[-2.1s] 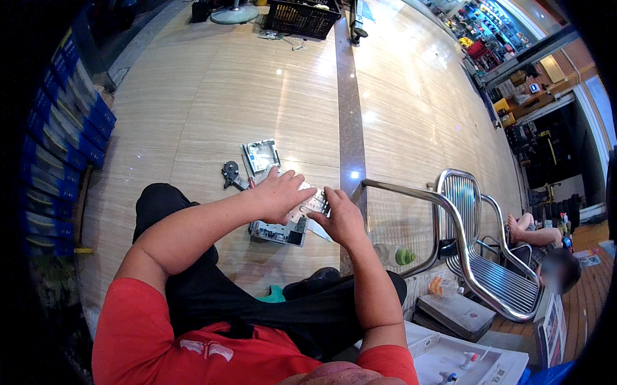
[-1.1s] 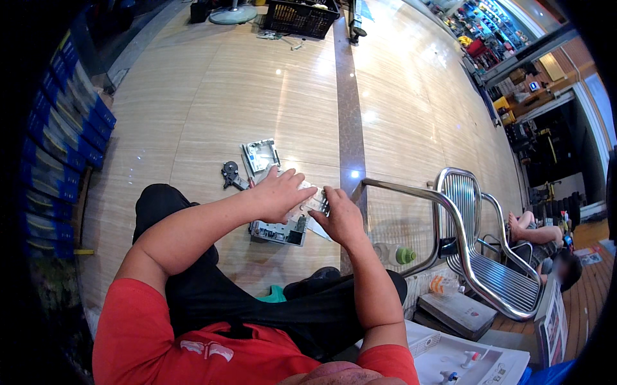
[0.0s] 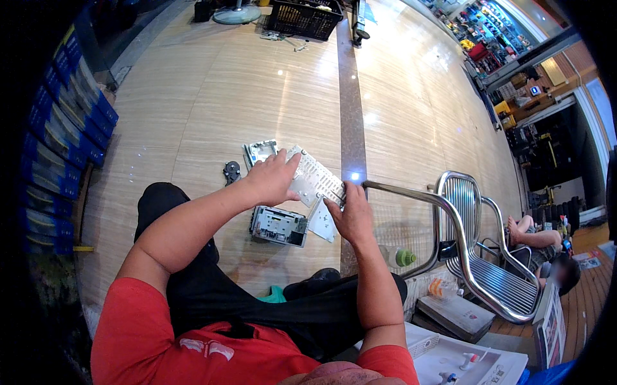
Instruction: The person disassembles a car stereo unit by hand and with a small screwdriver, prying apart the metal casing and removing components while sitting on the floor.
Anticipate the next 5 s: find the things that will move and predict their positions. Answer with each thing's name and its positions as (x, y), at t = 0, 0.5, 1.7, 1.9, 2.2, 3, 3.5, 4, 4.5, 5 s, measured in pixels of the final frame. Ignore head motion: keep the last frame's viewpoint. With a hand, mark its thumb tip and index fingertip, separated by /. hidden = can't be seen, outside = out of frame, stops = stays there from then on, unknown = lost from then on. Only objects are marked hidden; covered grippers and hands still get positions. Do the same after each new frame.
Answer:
perforated metal stereo panel: (314, 178) (320, 173) (315, 162) (314, 162) (312, 163) (314, 168) (316, 170) (315, 169) (318, 167) (314, 162)
left hand: (294, 199)/(296, 155) (305, 172)/(299, 141) (311, 153)/(303, 128) (315, 163)/(304, 130) (316, 166)/(301, 128) (311, 153)/(315, 140) (310, 148)/(318, 144) (318, 170)/(312, 139) (324, 187)/(313, 140) (323, 184)/(310, 139)
right hand: (327, 201)/(345, 184) (331, 197)/(350, 180) (319, 200)/(318, 192) (315, 203)/(314, 195) (309, 206)/(311, 195) (310, 208)/(313, 192) (307, 211)/(312, 194) (308, 210)/(313, 193) stops

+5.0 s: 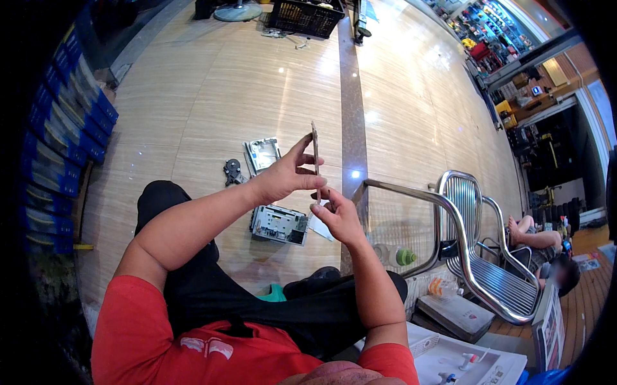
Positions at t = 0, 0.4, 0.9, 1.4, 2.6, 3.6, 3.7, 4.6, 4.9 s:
perforated metal stereo panel: (316, 161) (316, 161) (329, 164) (340, 168) (323, 150) (331, 158) stops
left hand: (325, 183)/(312, 137) (324, 183)/(312, 136) (325, 202)/(325, 145) (324, 222)/(333, 162) (319, 184)/(316, 153) (324, 197)/(326, 165) (324, 198)/(326, 166) (323, 206)/(325, 152) (324, 201)/(327, 152)

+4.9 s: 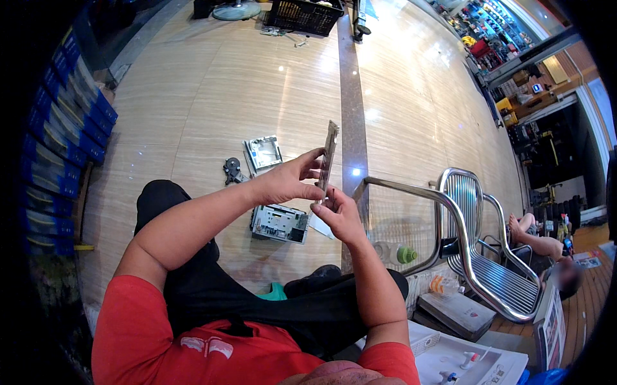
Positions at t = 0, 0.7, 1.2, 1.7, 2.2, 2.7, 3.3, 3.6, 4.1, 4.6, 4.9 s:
perforated metal stereo panel: (328, 159) (322, 160) (322, 162) (324, 163) (317, 159) (295, 174) (283, 215) (284, 216) (283, 222) stops
left hand: (323, 199)/(326, 150) (325, 186)/(325, 155) (326, 188)/(325, 155) (326, 189)/(328, 159) (309, 157)/(298, 128) (297, 128)/(278, 106) (296, 131)/(281, 105) (296, 133)/(282, 107) (299, 137)/(285, 109) stops
right hand: (311, 207)/(313, 186) (310, 208)/(313, 186) (308, 210)/(312, 187) (308, 209)/(314, 187) (315, 199)/(324, 189) (310, 204)/(321, 194) (310, 224)/(313, 214) (308, 227)/(310, 213) stops

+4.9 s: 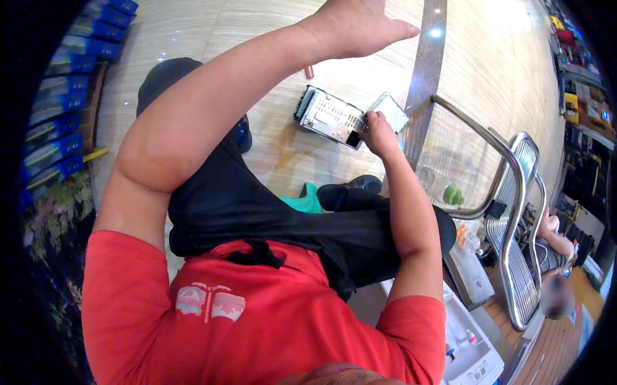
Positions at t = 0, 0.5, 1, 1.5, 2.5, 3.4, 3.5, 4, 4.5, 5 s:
left hand: (409, 27)/outside (408, 30)/outside (407, 31)/outside (406, 31)/outside (403, 35)/outside (349, 83)/(338, 51) (333, 104)/(330, 72) (307, 115)/(304, 108) (307, 114)/(310, 104) (307, 113)/(310, 99)
right hand: (362, 135)/(369, 118) (360, 134)/(367, 118) (365, 129)/(368, 117) (366, 122)/(367, 117) (364, 121)/(368, 115) (361, 135)/(364, 137) (360, 136)/(362, 137) (353, 130)/(357, 136) (354, 129)/(354, 131) (356, 128)/(357, 130)

